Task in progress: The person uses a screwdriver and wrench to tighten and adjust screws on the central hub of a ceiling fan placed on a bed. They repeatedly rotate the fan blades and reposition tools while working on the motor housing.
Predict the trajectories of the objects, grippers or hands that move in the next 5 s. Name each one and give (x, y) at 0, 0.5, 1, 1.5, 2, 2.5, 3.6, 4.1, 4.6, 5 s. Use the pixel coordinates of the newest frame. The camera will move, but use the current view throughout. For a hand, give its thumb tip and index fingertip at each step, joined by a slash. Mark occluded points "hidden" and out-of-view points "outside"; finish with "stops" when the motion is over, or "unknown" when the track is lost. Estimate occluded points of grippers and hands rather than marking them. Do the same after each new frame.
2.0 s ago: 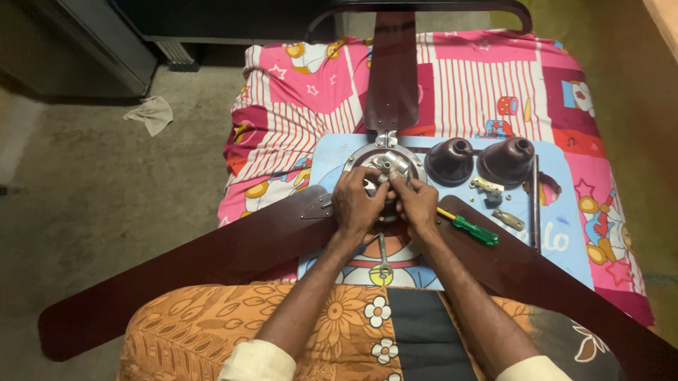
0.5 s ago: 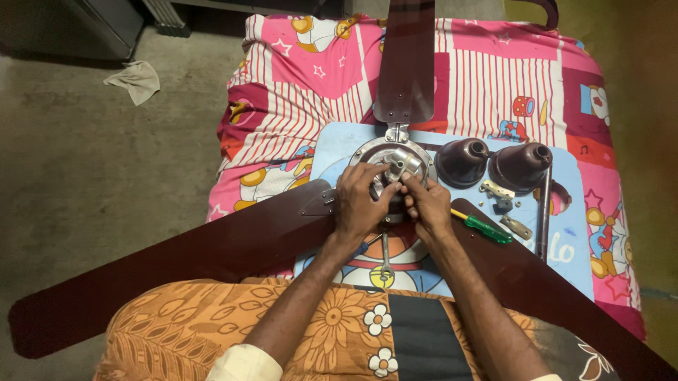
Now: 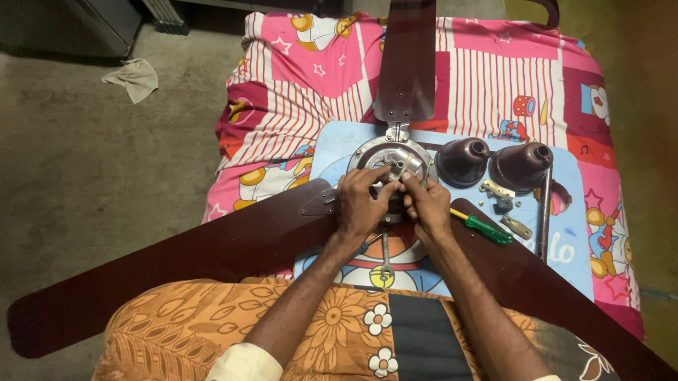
small screwdriver with amber handle: hidden hidden hidden (444, 203) (448, 207) (461, 205) (547, 203) (539, 203) (467, 199) (448, 203)
silver-grey capacitor with bracket: (410, 162) (411, 162) (419, 162) (435, 182) (435, 190) (453, 190) (505, 192) (499, 193) stops
left hand: (394, 185)/(388, 168) (399, 186)/(390, 169) (403, 187)/(397, 171) (411, 203)/(408, 185) (413, 208)/(411, 189) (427, 213)/(425, 193) (374, 214)/(380, 192) (355, 208)/(359, 189) (364, 213)/(365, 180) (359, 207)/(362, 174)
right hand: (407, 174)/(406, 182) (408, 176)/(405, 182) (415, 180)/(411, 182) (422, 198)/(422, 200) (425, 204)/(430, 199) (442, 204)/(440, 204) (519, 198)/(518, 201) (515, 208)/(516, 206) (455, 197)/(455, 192) (435, 203)/(435, 189)

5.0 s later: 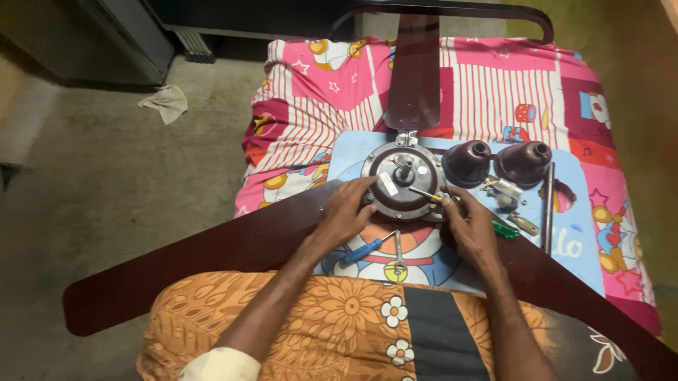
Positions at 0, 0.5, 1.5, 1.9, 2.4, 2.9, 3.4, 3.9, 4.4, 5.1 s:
small screwdriver with amber handle: (457, 202) (458, 206) (437, 179) (416, 160) (427, 161) (422, 158) (403, 149) (398, 155) (405, 162) (413, 159)
left hand: (373, 208)/(374, 178) (399, 160)/(398, 156) (393, 158)/(397, 156) (390, 158)/(394, 157) (392, 157)/(396, 154) (399, 158)/(401, 153) (391, 157)/(395, 160) (406, 179)/(402, 166) (404, 179)/(397, 168) (409, 178)/(404, 169)
right hand: (444, 202)/(444, 189) (441, 202)/(444, 194) (417, 182)/(425, 174) (402, 164)/(409, 156) (418, 166)/(423, 158) (405, 160)/(410, 151) (407, 156)/(414, 155) (413, 164)/(409, 158) (404, 171)/(405, 159) (416, 168)/(415, 163)

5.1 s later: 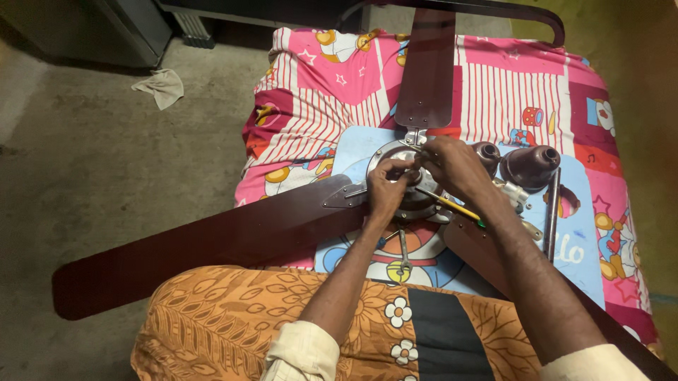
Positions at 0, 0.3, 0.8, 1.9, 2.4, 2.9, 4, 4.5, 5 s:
small screwdriver with amber handle: (423, 153) (423, 152) (427, 153) (443, 156) (440, 153) (437, 147) (469, 222) (471, 224) (460, 226)
left hand: (416, 173)/(412, 163) (415, 173)/(411, 163) (410, 166)/(411, 160) (418, 154)/(418, 143) (421, 159)/(415, 140) (421, 159)/(419, 142) (433, 158)/(424, 154) (428, 154)/(421, 147) (370, 191)/(373, 164)
right hand: (425, 162)/(425, 158) (429, 162)/(431, 155) (420, 160)/(430, 159) (423, 155)/(427, 154) (421, 155)/(423, 147) (432, 155)/(436, 151) (455, 226)/(459, 218) (455, 219)/(460, 212) (444, 223)/(452, 210)

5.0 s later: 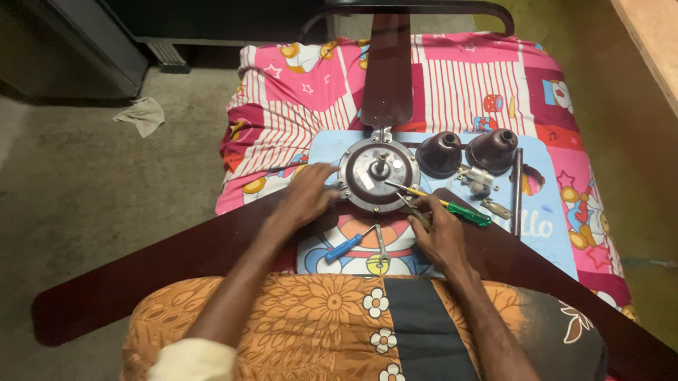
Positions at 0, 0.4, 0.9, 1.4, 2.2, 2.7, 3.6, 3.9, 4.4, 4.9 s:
green-handled screwdriver with yellow shaft: (448, 205) (448, 205) (448, 205) (432, 205) (363, 183) (317, 162) (317, 162) (318, 161) (311, 165) (307, 172)
small screwdriver with amber handle: (420, 217) (389, 224) (375, 229) (365, 241) stops
left hand: (336, 193)/(337, 166) (330, 225)/(325, 176) (335, 225)/(333, 188) (335, 230)/(339, 188) (340, 207)/(342, 190) (331, 198)/(340, 184) (328, 198)/(340, 184) (327, 197)/(340, 185) (339, 220)/(325, 176) (328, 229)/(324, 178)
right hand: (409, 216)/(416, 203) (387, 228)/(395, 217) (382, 238)/(391, 234) (437, 210)/(448, 190) (363, 186)/(373, 176) (329, 163)/(330, 154) (329, 165)/(331, 155) (329, 165)/(333, 154) (321, 164)/(326, 156) (322, 127)/(329, 164)

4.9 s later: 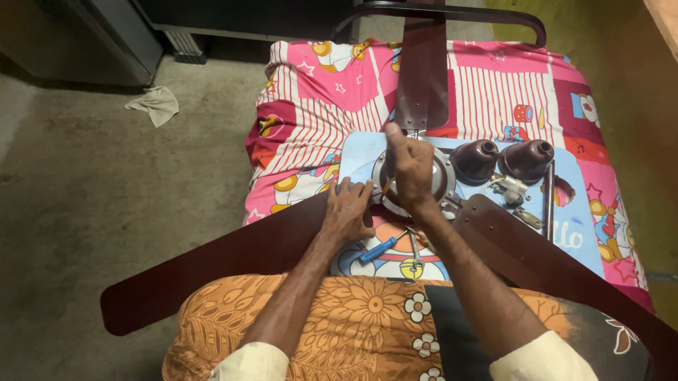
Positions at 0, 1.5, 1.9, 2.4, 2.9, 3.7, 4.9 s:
green-handled screwdriver with yellow shaft: (392, 175) (395, 174) (385, 185) (390, 182) (396, 180) (385, 189) (390, 181)
left hand: (371, 231)/(370, 180) (368, 228)/(372, 178) (382, 215)/(378, 185) (380, 203)/(377, 191) (383, 200)/(378, 194) stops
right hand: (393, 130)/(395, 167) (392, 175)/(394, 155) (385, 197)/(381, 169) (378, 185)/(370, 169) (392, 186)/(398, 162) (386, 211)/(383, 183) (383, 194)/(384, 166)

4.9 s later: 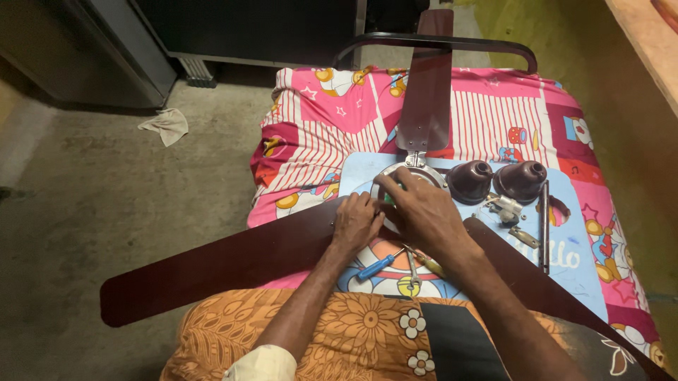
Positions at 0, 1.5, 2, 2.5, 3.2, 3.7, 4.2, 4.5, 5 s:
green-handled screwdriver with yellow shaft: (387, 198) (428, 207) (501, 238) (483, 243) stops
right hand: (379, 210)/(380, 184) (442, 208)/(451, 196) (533, 244)/(528, 239) (515, 246)/(515, 247) stops

